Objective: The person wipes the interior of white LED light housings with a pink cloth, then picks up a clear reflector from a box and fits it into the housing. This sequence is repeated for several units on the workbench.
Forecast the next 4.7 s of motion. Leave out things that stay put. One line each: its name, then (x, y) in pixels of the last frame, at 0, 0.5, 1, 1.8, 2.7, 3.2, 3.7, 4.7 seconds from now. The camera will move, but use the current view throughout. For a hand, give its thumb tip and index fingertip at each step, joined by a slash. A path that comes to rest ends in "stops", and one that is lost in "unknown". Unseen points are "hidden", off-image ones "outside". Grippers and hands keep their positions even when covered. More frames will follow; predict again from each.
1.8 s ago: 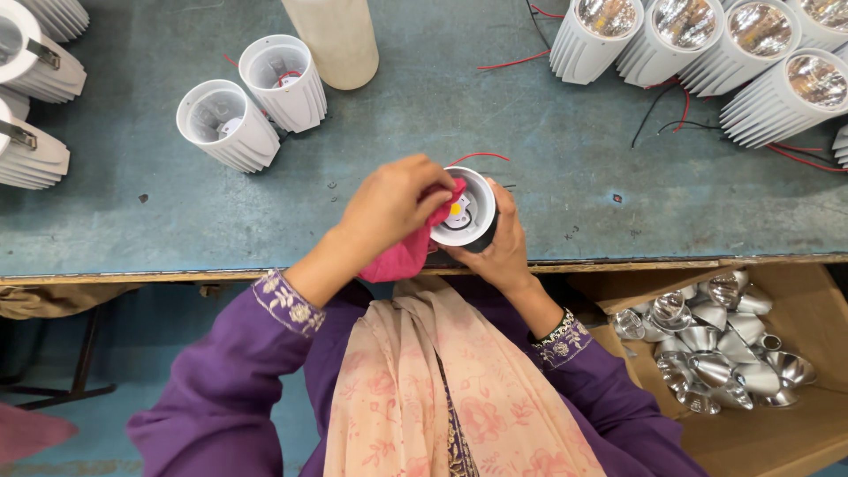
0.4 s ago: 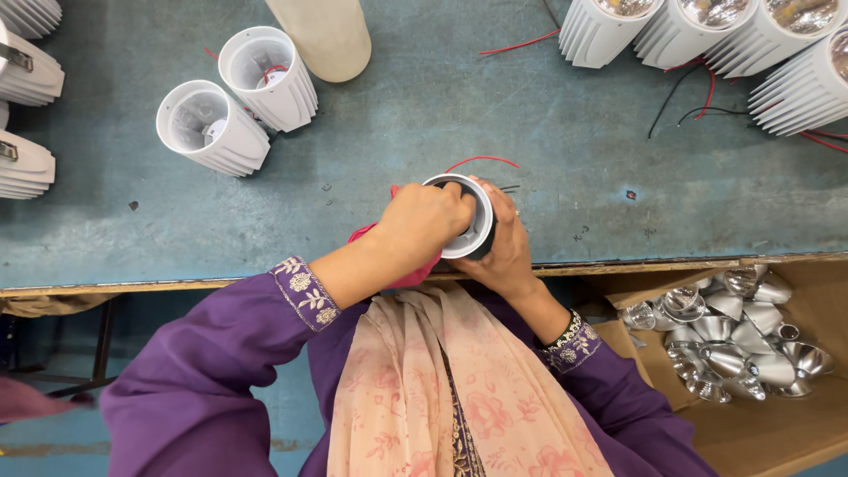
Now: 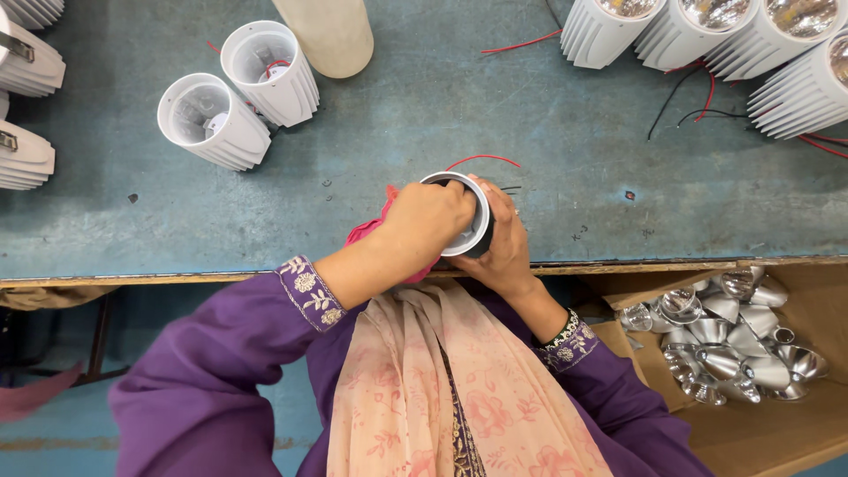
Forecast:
pink cloth: (384, 242) (377, 240) (379, 240) (352, 218) (348, 206) stops
left hand: (451, 214)/(459, 193) (452, 214)/(453, 207) (453, 214)/(454, 205) (320, 139)/(322, 127) (437, 244)/(440, 233) (427, 239)/(425, 233) (434, 228)/(433, 224) (435, 241)/(430, 234)

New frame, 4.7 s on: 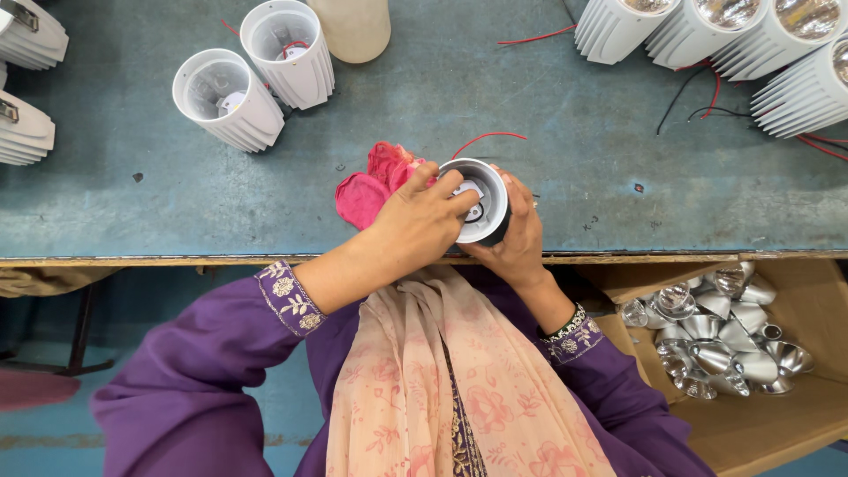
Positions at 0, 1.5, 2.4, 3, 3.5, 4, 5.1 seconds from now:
left hand: (451, 227)/(446, 220) (440, 207)/(431, 206) (456, 205)/(459, 196) (450, 206)/(447, 201) (457, 197)/(457, 193) (450, 200)/(449, 198) (454, 201)/(461, 191)

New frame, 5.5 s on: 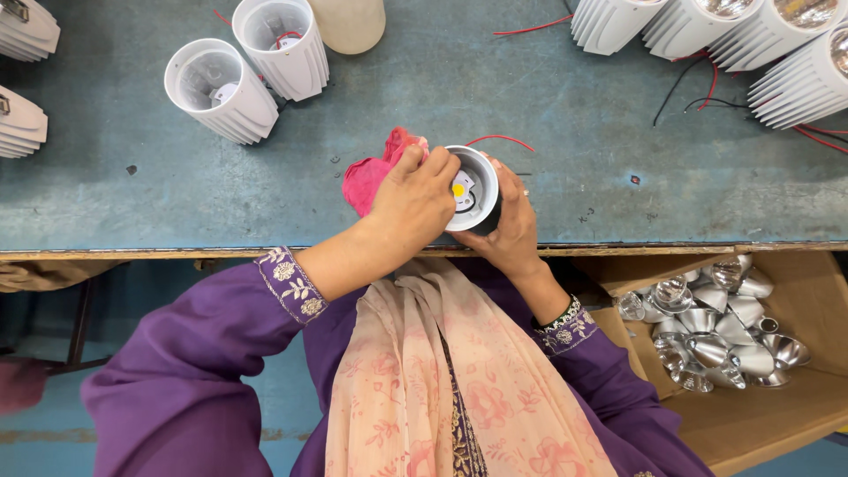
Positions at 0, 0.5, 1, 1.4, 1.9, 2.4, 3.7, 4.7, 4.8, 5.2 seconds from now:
pink cloth: (378, 172) (378, 172) (378, 172) (378, 172) (378, 172) (378, 172) (366, 191) (381, 175) stops
left hand: (440, 199)/(436, 191) (450, 215)/(462, 208) (431, 212)/(427, 211) (434, 201)/(431, 198) (454, 195)/(455, 193) (448, 193)/(451, 189) (336, 207)/(351, 201) (455, 201)/(469, 185) (455, 200)/(472, 183) (460, 195)/(471, 180)

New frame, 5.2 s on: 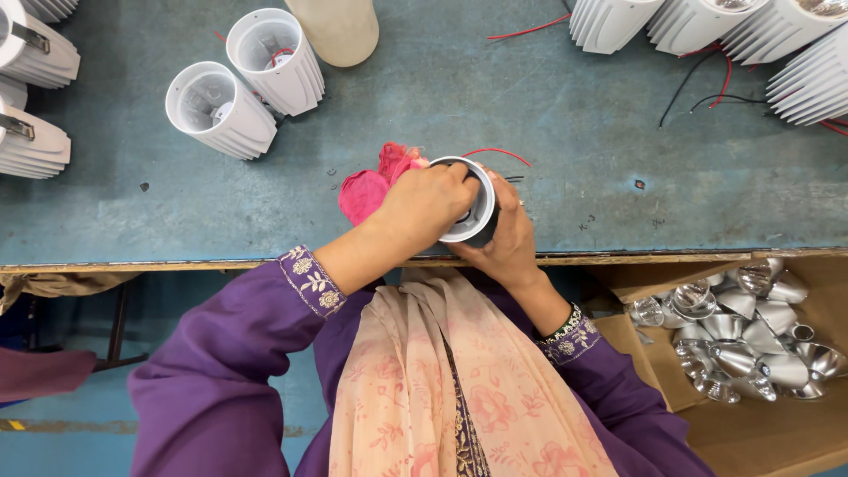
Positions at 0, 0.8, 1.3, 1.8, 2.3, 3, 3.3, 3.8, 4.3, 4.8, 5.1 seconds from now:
white finned LED light housing: (460, 203) (458, 203) (453, 202) (456, 203) (453, 209) (450, 216) (452, 215) (429, 206) (404, 213) (411, 218) (432, 211)
left hand: (455, 202)/(466, 187) (453, 203)/(459, 188) (302, 134)/(299, 125) (359, 197)/(344, 169) (454, 263)/(427, 167) (458, 262)/(424, 178) (455, 257)/(426, 178) (450, 251)/(419, 170) (425, 254)/(406, 191) (435, 259)/(411, 187) (443, 258)/(420, 180)
right hand: (442, 234)/(492, 175) (441, 234)/(489, 178) (441, 236)/(490, 176) (442, 240)/(492, 177) (449, 244)/(483, 176) (449, 253)/(474, 178) (446, 252)/(473, 175) (718, 316)/(701, 316) (645, 316)/(669, 323) (638, 286)/(651, 285) (621, 295)/(652, 302)

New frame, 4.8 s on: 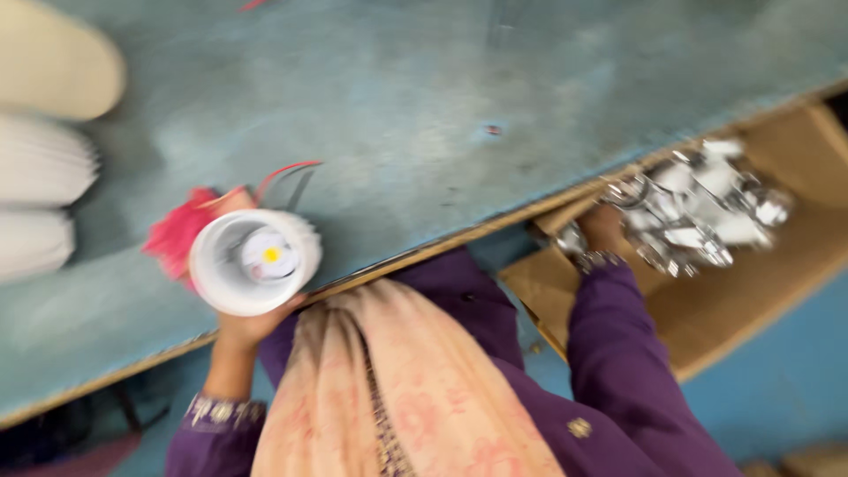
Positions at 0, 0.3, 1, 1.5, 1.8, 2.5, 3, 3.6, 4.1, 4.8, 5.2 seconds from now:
white finned LED light housing: (254, 261) (267, 248) (263, 248) (253, 255) stops
shiny silver reflector cone: hidden hidden (568, 245) (248, 255) (245, 257) (246, 261) (253, 262) (248, 257) (247, 263) (237, 266) (240, 259)
left hand: (303, 293)/(240, 226) (316, 284)/(244, 216) (323, 273)/(239, 208) (312, 277)/(225, 210) stops
right hand: (565, 199)/(579, 192) (551, 215)/(584, 209) (598, 290)/(586, 196) (258, 290)/(215, 228) (264, 289)/(222, 239) (273, 304)/(221, 250) (273, 295)/(219, 242) (277, 288)/(222, 246) (272, 297)/(224, 260) (260, 301)/(214, 257) (272, 294)/(230, 259)

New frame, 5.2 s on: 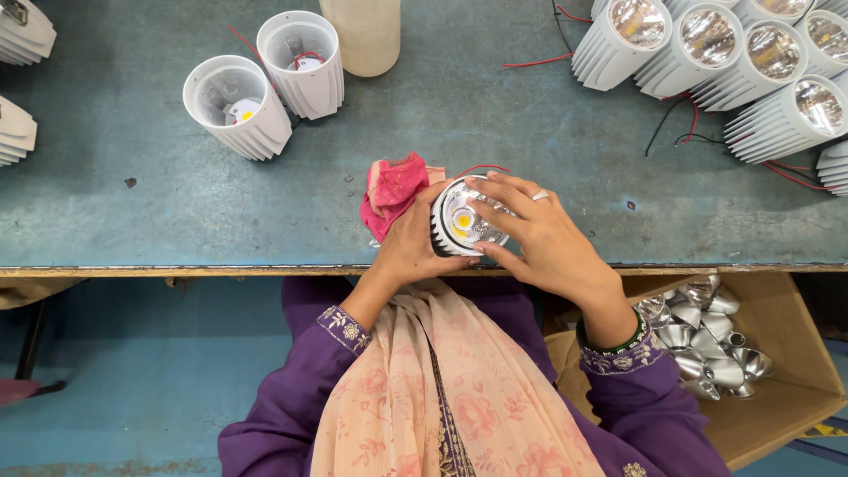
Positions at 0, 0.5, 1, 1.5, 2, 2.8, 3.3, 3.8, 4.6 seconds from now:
left hand: (472, 263)/(446, 182) (474, 261)/(444, 180) (441, 230)/(432, 158) (462, 196)/(470, 170) (464, 205)/(466, 174) (463, 204)/(471, 178) (466, 208)/(467, 179) stops
right hand: (480, 249)/(469, 210) (477, 248)/(464, 202) (486, 256)/(499, 189) (475, 256)/(495, 193) (470, 259)/(491, 193) (464, 263)/(490, 198) stops

